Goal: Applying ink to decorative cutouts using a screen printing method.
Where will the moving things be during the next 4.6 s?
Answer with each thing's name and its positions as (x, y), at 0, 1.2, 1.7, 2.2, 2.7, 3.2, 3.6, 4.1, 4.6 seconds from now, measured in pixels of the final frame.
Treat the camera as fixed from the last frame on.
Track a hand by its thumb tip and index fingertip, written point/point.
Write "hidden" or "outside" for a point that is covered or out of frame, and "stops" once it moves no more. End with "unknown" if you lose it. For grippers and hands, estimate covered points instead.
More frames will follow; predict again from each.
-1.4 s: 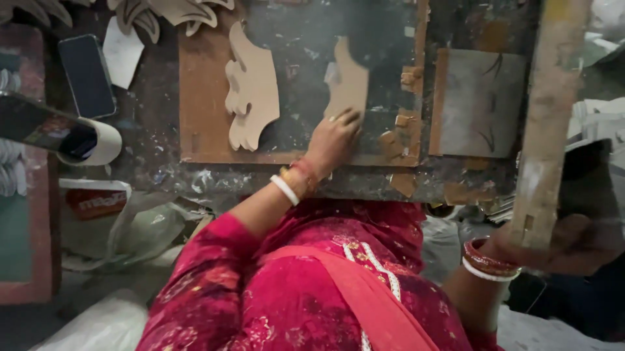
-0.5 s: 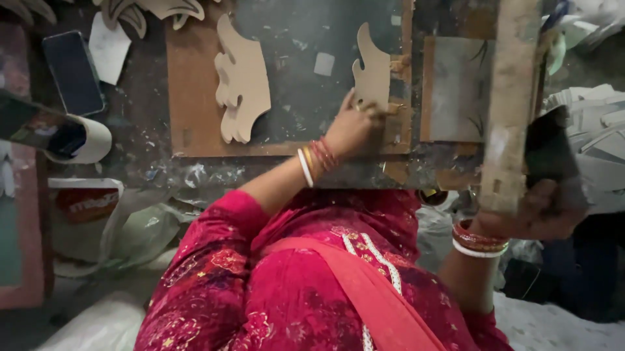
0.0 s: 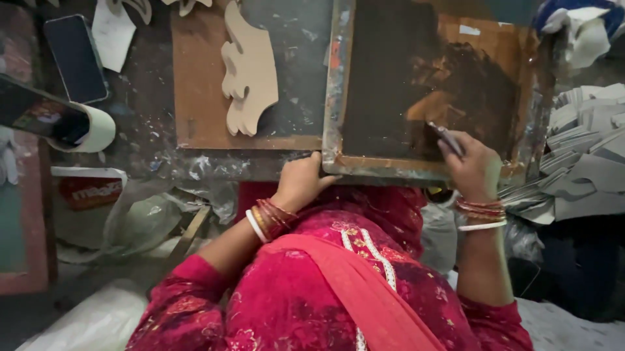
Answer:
wooden screen printing frame: (437, 63) (456, 52) (508, 49) (540, 57) (537, 70) (543, 90) (539, 91) (431, 57) (435, 66)
small flat squeegee: (445, 138) (418, 154) (542, 144) (566, 173) (575, 168) (579, 171) (572, 166) (377, 131) (372, 76)
beige wing-shaped cutout: (255, 66) (255, 66) (255, 66) (238, 70) (273, 76) (390, 38) (388, 70) hidden hidden
left hand: (334, 178)/(317, 167) (363, 190)/(346, 176) (365, 60)/(359, 57) (272, 105)/(267, 95) (305, 110)/(303, 110) (390, 81)/(401, 74) (384, 116)/(402, 109) (338, 169)/(323, 157) (324, 178)/(308, 170)
right hand: (434, 144)/(439, 132) (416, 157)/(419, 146) (536, 170)/(549, 166) (530, 190)/(567, 195) (559, 196)/(571, 205) (540, 183)/(574, 198) (567, 193)/(579, 186) (383, 143)/(378, 125) (376, 89)/(361, 78)

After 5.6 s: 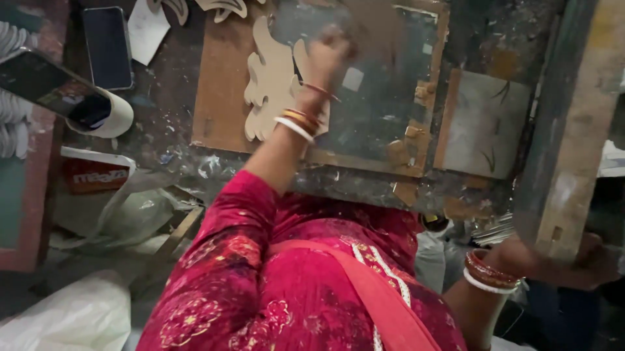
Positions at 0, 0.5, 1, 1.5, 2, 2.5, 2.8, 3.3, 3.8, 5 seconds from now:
wooden screen printing frame: (571, 122) (564, 131) (563, 133) (480, 86) (452, 97) (467, 90) (513, 99) (563, 106) (564, 106) (546, 116)
small flat squeegee: (520, 177) (601, 222) (596, 215) (443, 182) (395, 67) (403, 178) (530, 188) (589, 208) (596, 212) (581, 206)
beige wing-shaped cutout: (311, 86) (378, 86) (407, 94) (395, 105) (395, 105) (395, 105) (395, 105) (395, 105) (353, 47) hidden
left hand: (348, 41)/(351, 43) (373, 136)/(385, 124) (392, 142)/(403, 133) (369, 182)/(378, 178) (330, 192)/(320, 182) (359, 208)/(353, 186) (374, 108)/(369, 91) (368, 78)/(363, 74) (348, 47)/(345, 53) (293, 105)/(292, 104)
right hand: (581, 246)/(612, 251) (577, 250)/(588, 248) (552, 231)/(586, 245) (443, 180)/(447, 169) (391, 82)/(382, 66) (405, 187)/(403, 174) (526, 211)/(538, 202) (542, 232)/(579, 234) (579, 235)/(599, 232) (564, 236)/(586, 241)

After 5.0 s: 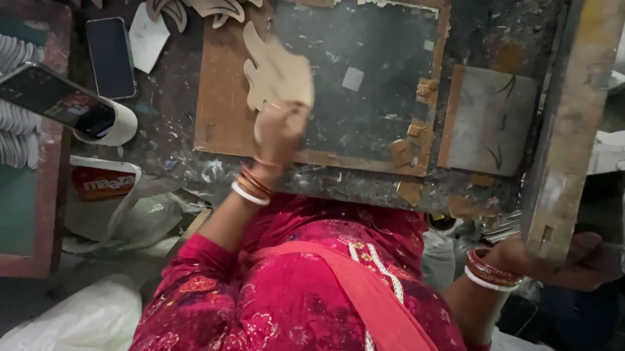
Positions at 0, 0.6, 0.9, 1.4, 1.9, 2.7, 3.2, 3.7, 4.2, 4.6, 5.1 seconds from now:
wooden screen printing frame: (564, 117) (570, 125) (581, 130) (580, 126) (484, 86) (454, 88) (456, 90) (456, 95) (491, 94) (520, 102) (538, 109)
small flat squeegee: (603, 210) (603, 202) (617, 208) (616, 197) (436, 168) (453, 165) (402, 94) (390, 106) (467, 181) (545, 197) (572, 195)
beige wing-shaped cutout: (291, 88) (389, 79) (409, 89) (412, 90) hidden hidden hidden hidden (397, 101) (403, 97) hidden
left hand: (303, 110)/(302, 108) (387, 121)/(397, 108) (406, 136)/(412, 130) (396, 141)/(421, 126) (370, 167)/(373, 166) (350, 192)/(335, 170) (349, 188)/(330, 173) (341, 192)/(328, 178) (381, 206)/(380, 178) (395, 88)/(382, 81) (318, 98)/(313, 89)
right hand: (585, 241)/(608, 247) (558, 231)/(598, 236) (574, 233)/(609, 243) (596, 236)/(621, 232) (439, 176)/(441, 167) (457, 173)/(455, 159) (398, 100)/(399, 90) (401, 116)/(389, 103) (463, 185)/(471, 175) (541, 207)/(558, 202) (563, 225)/(553, 233)

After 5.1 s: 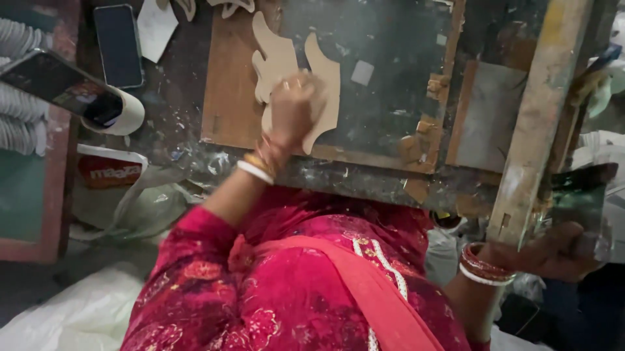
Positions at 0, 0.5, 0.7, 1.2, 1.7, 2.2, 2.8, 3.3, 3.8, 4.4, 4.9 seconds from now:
wooden screen printing frame: (549, 112) (572, 121) (568, 126) (507, 98) (464, 86) (470, 87) (608, 94) (591, 121) (605, 126) (597, 121) (465, 85)
small flat squeegee: (581, 200) (603, 204) (603, 204) (518, 182) (407, 52) (401, 166) hidden hidden hidden outside (472, 153)
beige wing-shaped cutout: (323, 93) (414, 53) (413, 87) (406, 93) hidden hidden (416, 93) hidden hidden hidden hidden
beige wing-shaped cutout: (277, 68) (277, 68) (277, 68) (277, 68) (277, 68) (277, 68) (277, 68) (288, 69) (407, 53) (416, 87) hidden
left hand: (324, 97)/(320, 88) (411, 99)/(423, 89) (408, 136)/(417, 124) (397, 181)/(406, 171) (346, 187)/(332, 175) (353, 193)/(341, 175) (405, 76)/(401, 71) (309, 101)/(299, 82) (403, 101)/(414, 89) (409, 134)/(423, 128) (364, 172)/(348, 159)
right hand: (571, 231)/(560, 238) (597, 233)/(595, 234) (583, 234)/(606, 236) (513, 192)/(525, 185) (409, 66)/(402, 51) (403, 188)/(394, 166) (586, 222)/(615, 215) (577, 211)/(607, 209) (620, 236)/outside (613, 236)/outside (476, 158)/(480, 147)

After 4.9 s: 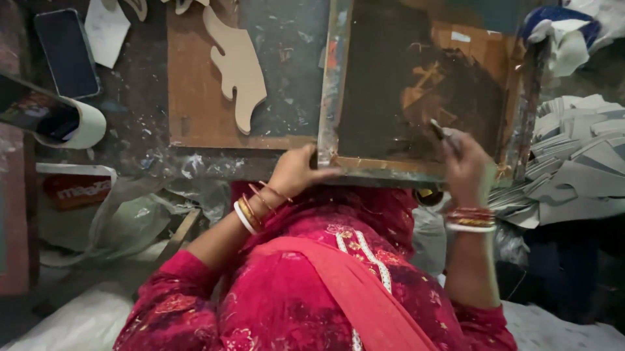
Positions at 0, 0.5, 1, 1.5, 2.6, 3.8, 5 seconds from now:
wooden screen printing frame: (430, 68) (433, 69) (431, 65) (487, 65) (539, 81) (425, 56) (489, 55)
small flat squeegee: (444, 137) (374, 39) (365, 150) (505, 162) (580, 164) (373, 133) (511, 154)
beige wing-shaped cutout: (241, 68) (241, 68) (241, 68) (241, 68) (344, 83) hidden (362, 77)
left hand: (339, 167)/(323, 155) (326, 180)/(311, 168) (327, 180)/(313, 167) (362, 102)/(359, 92) (345, 123)/(342, 117) (338, 162)/(324, 150) (346, 94)/(345, 83)
right hand: (448, 141)/(451, 130) (374, 46)/(373, 33) (371, 163)/(356, 148) (501, 176)/(519, 165) (574, 201)/(567, 205) (386, 142)/(386, 127) (501, 185)/(528, 183)

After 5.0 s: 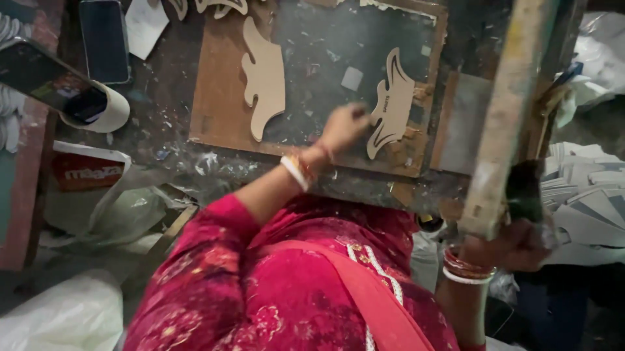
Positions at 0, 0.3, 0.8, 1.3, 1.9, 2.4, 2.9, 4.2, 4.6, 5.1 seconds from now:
wooden screen printing frame: (518, 102) (568, 112) (558, 125) (560, 132) (556, 138) (448, 98) (446, 100) (519, 106) (523, 121) (563, 137)
small flat squeegee: (527, 195) (596, 210) (584, 217) (580, 209) (581, 211) (429, 160) (401, 67) (535, 210) (545, 208) (591, 209)
beige wing-shaped cutout: (394, 103) (397, 78) hidden hidden hidden hidden hidden hidden hidden hidden
beige wing-shaped cutout: (267, 78) (267, 78) (274, 76) (396, 68) (404, 101) hidden hidden (392, 58) hidden hidden
beige wing-shaped cutout: hidden hidden hidden (280, 78) (280, 78) (280, 78) (280, 78) (280, 78) (296, 88) (417, 66)
left hand: (375, 116)/(375, 107) (389, 69)/(378, 75) (291, 113)/(285, 108) (396, 113)/(403, 102) (398, 147)/(406, 141) (349, 181)/(333, 170) (338, 188)/(322, 175) (373, 54)/(370, 57) (305, 135)/(308, 119) (406, 112)/(419, 102)
right hand: (516, 222)/(541, 224) (559, 239)/(579, 247) (566, 243)/(579, 244) (544, 240)/(574, 251) (550, 235)/(578, 244) (432, 174)/(435, 163) (400, 72)/(400, 62) (518, 221)/(515, 227) (543, 233)/(548, 239) (590, 239)/(586, 239)

